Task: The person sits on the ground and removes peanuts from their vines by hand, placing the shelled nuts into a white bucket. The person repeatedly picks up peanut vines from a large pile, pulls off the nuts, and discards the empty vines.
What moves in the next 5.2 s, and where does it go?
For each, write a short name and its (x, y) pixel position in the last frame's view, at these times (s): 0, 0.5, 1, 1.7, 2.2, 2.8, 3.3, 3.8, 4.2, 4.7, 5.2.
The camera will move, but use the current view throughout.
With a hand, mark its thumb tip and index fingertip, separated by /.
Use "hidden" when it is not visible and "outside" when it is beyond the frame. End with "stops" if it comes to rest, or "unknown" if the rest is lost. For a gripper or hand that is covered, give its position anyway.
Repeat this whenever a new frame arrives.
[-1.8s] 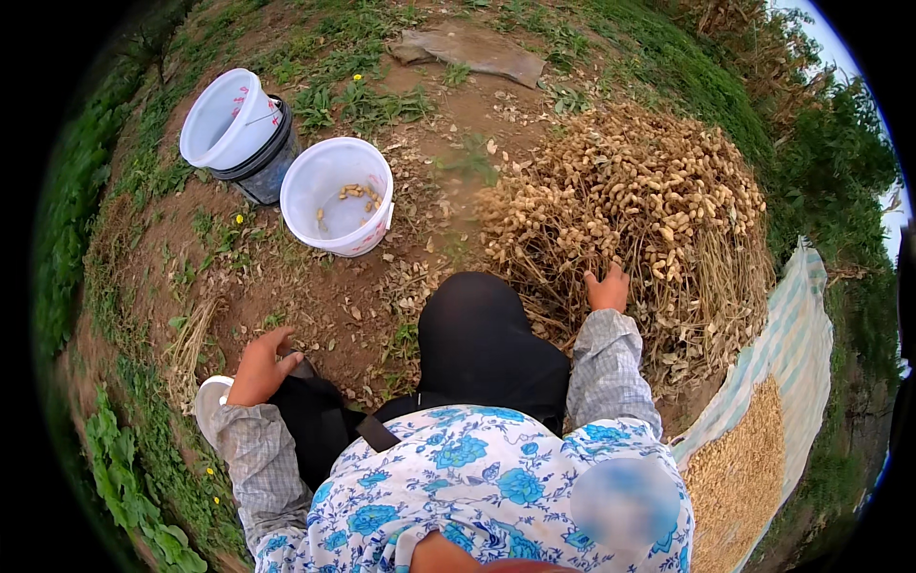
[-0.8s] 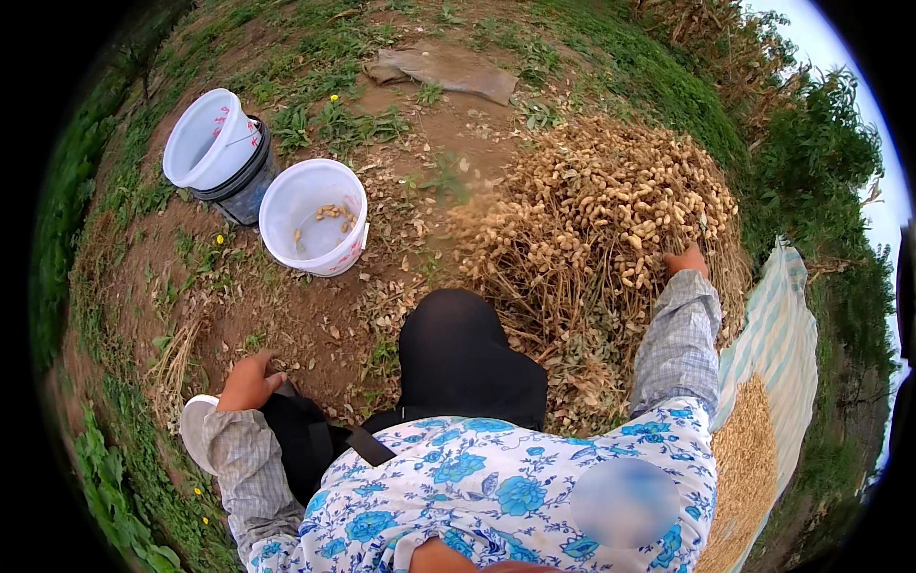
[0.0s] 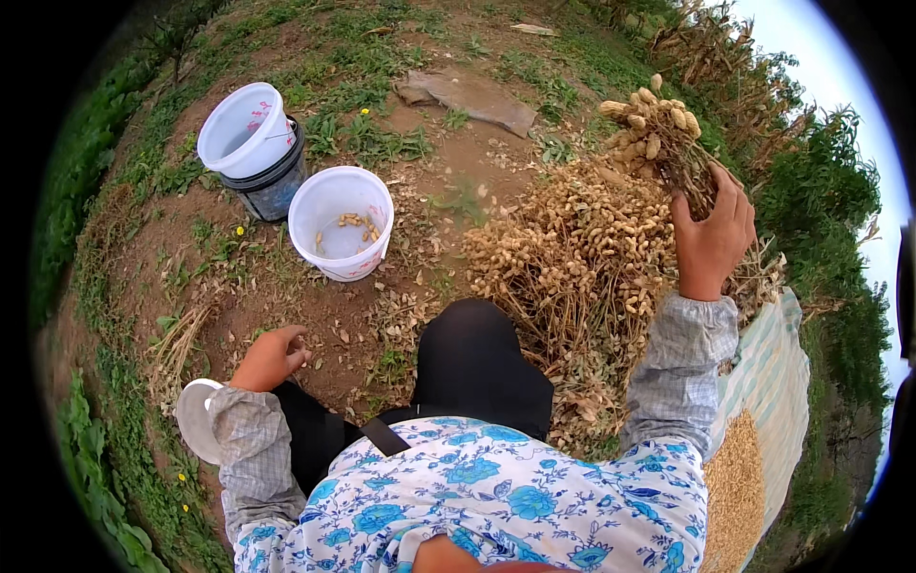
uprooted peanut vine with pods: (690, 169) (288, 227) (257, 270) (269, 256) (282, 255) (276, 259) (280, 262) (276, 257) (275, 257) (290, 259) (290, 259)
left hand: (307, 356)/(304, 332) (301, 266)/(275, 243) (282, 258)/(259, 247) (300, 259)/(260, 240) (313, 259)/(277, 237) (298, 266)/(267, 252) (301, 274)/(273, 251) (293, 273)/(269, 251) (293, 272)/(267, 251) (299, 283)/(275, 253) (300, 287)/(276, 254)
right hand: (683, 195)/(712, 167) (313, 252)/(315, 201) (296, 335)/(280, 285) (297, 256)/(302, 238) (301, 258)/(308, 248) (293, 264)/(297, 255) (304, 276)/(318, 277) (325, 230)/(330, 220) (299, 283)/(310, 275) (311, 242)/(306, 219) (308, 251)/(310, 229)

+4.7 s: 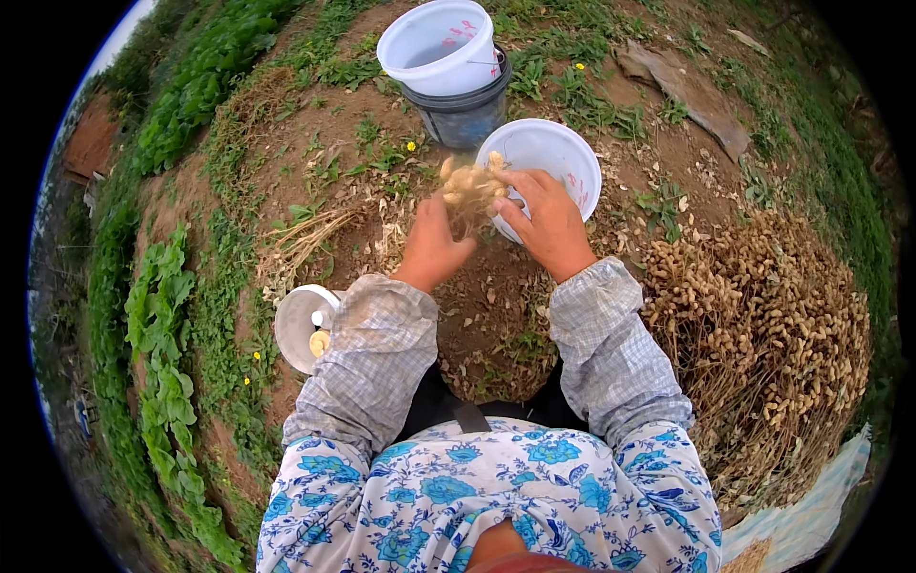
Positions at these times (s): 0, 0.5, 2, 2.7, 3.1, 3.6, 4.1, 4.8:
left hand: (470, 237)/(450, 193) (469, 242)/(451, 195) (475, 233)/(461, 197) (474, 235)/(458, 190) (456, 225)/(451, 187) (473, 232)/(470, 192) (479, 231)/(474, 193) (468, 215)/(460, 187)
right hand: (504, 204)/(505, 174) (495, 210)/(505, 185) (479, 209)/(496, 184) (509, 198)/(501, 186) (513, 196)/(515, 182) (480, 213)/(489, 208) (484, 209)/(484, 204) (487, 221)/(482, 212)

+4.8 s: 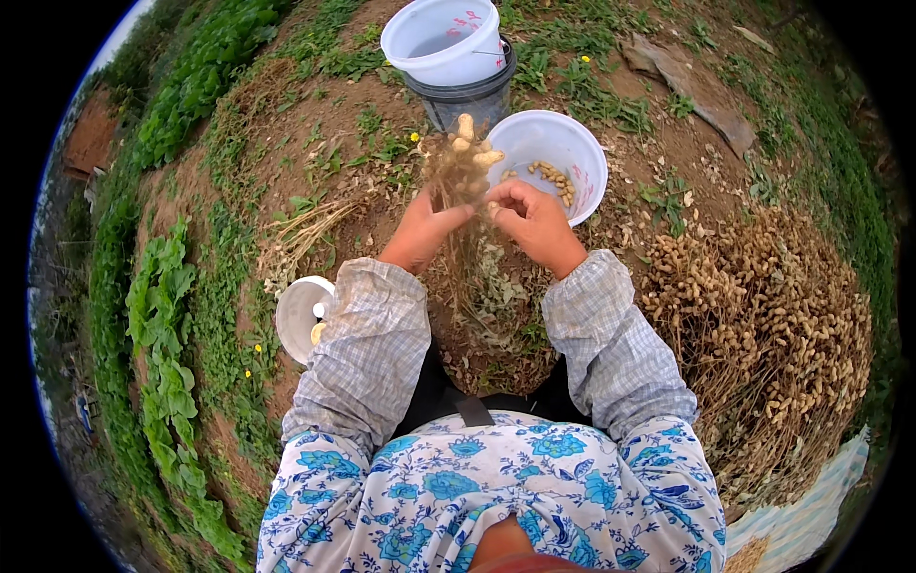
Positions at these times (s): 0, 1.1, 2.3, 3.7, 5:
uprooted peanut vine with pods: (459, 191) (469, 190) (433, 190) (444, 199) (435, 188)
left hand: (473, 205)/(465, 177) (485, 210)/(475, 182) (436, 200)/(446, 174) (476, 208)/(443, 167) (449, 191)/(403, 174)
right hand: (493, 211)/(488, 202) (519, 211)/(516, 205) (509, 205)/(523, 176) (475, 247)/(473, 221) (522, 181)/(531, 173)

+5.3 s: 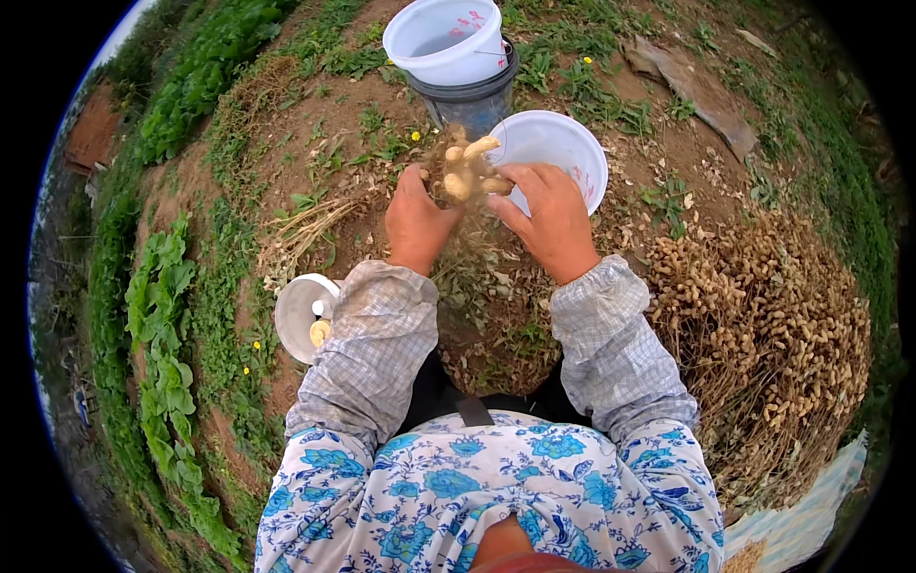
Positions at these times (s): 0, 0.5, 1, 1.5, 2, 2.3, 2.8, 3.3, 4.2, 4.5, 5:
uprooted peanut vine with pods: (457, 192) (457, 188) (460, 186) (448, 190) (458, 188) (459, 186) (448, 181) (447, 183) (420, 179) (435, 181) (419, 180)
left hand: (470, 202)/(427, 174) (459, 198)/(425, 167) (464, 198)/(444, 175) (458, 201)/(419, 171) (472, 201)/(431, 166) (478, 205)/(445, 165) (463, 190)/(430, 164) (466, 195)/(425, 171) (448, 178)/(405, 168) (462, 186)/(417, 175) (443, 184)/(407, 158)
right hand: (497, 201)/(505, 174) (509, 200)/(500, 195) (476, 209)/(488, 217) (527, 180)/(541, 157) (494, 197)/(500, 175) (499, 208)/(500, 194) (513, 226)/(508, 221) (481, 212)/(488, 200) (473, 223)/(473, 214) (447, 247)/(460, 239) (501, 203)/(511, 174)

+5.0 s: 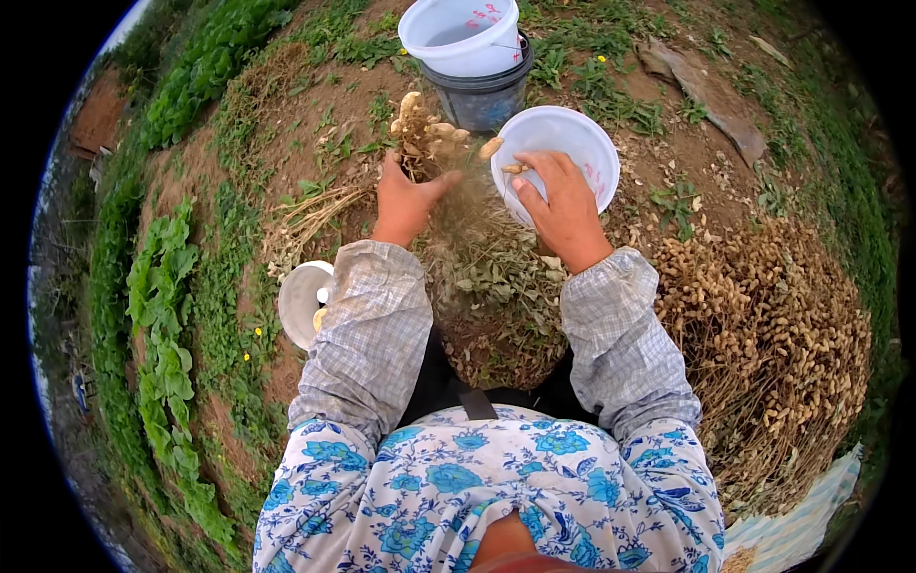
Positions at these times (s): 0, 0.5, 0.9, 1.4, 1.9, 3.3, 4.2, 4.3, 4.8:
uprooted peanut vine with pods: (432, 169) (453, 173) (442, 174) (470, 181) (480, 189) (453, 171) (481, 189) (472, 187) (470, 192)
left hand: (457, 174)/(420, 147) (477, 201)/(458, 149) (476, 184)/(466, 159) (469, 177)/(456, 148) (484, 192)/(475, 150) (452, 179)/(434, 142) (480, 200)/(481, 158) stops
right hand: (515, 195)/(526, 167) (471, 227)/(484, 185) (472, 223)/(483, 180) (474, 194)/(480, 190) (493, 196)/(482, 196) (532, 178)/(543, 157) (508, 183)/(509, 165) (510, 183)/(505, 169) (537, 187)/(528, 187)

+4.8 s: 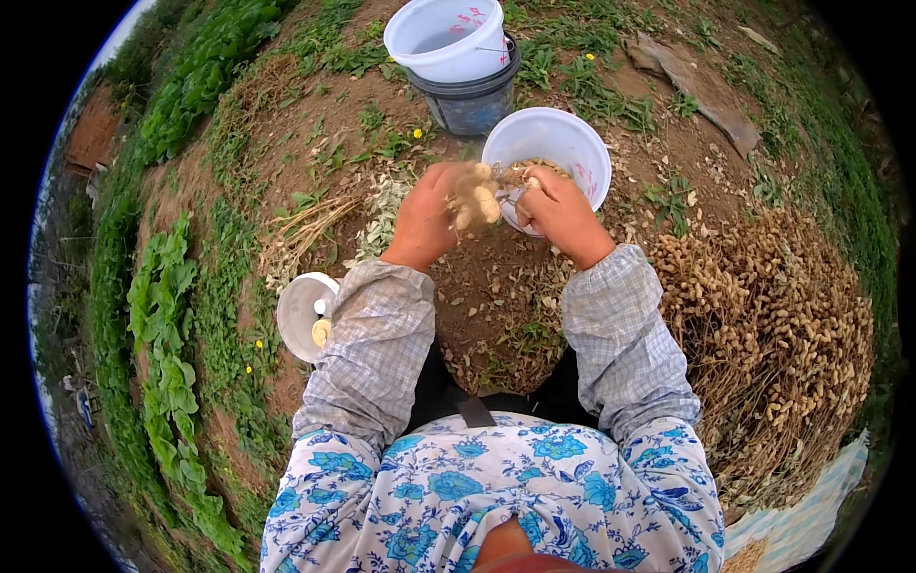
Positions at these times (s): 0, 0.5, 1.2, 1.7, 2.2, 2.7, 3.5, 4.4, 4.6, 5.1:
uprooted peanut vine with pods: (458, 199) (437, 196) (451, 200) (432, 194) (428, 198) (443, 203) (451, 209) (455, 195) (454, 198) (443, 192)
left hand: (470, 210)/(471, 171) (445, 198)/(447, 159) (463, 200)/(477, 170) (438, 189)/(445, 157) (431, 195)/(436, 158) (458, 207)/(467, 172) (471, 218)/(478, 183) (468, 209)/(461, 168) (466, 210)/(460, 168) (458, 193)/(455, 161)
right hand: (525, 191)/(517, 191) (555, 158)/(571, 133) (522, 187)/(520, 175) (480, 204)/(470, 211) (480, 244)/(480, 256) (498, 208)/(500, 175) (520, 185)/(520, 160) (485, 200)/(494, 185) (493, 204)/(501, 192) (490, 211)/(502, 203)

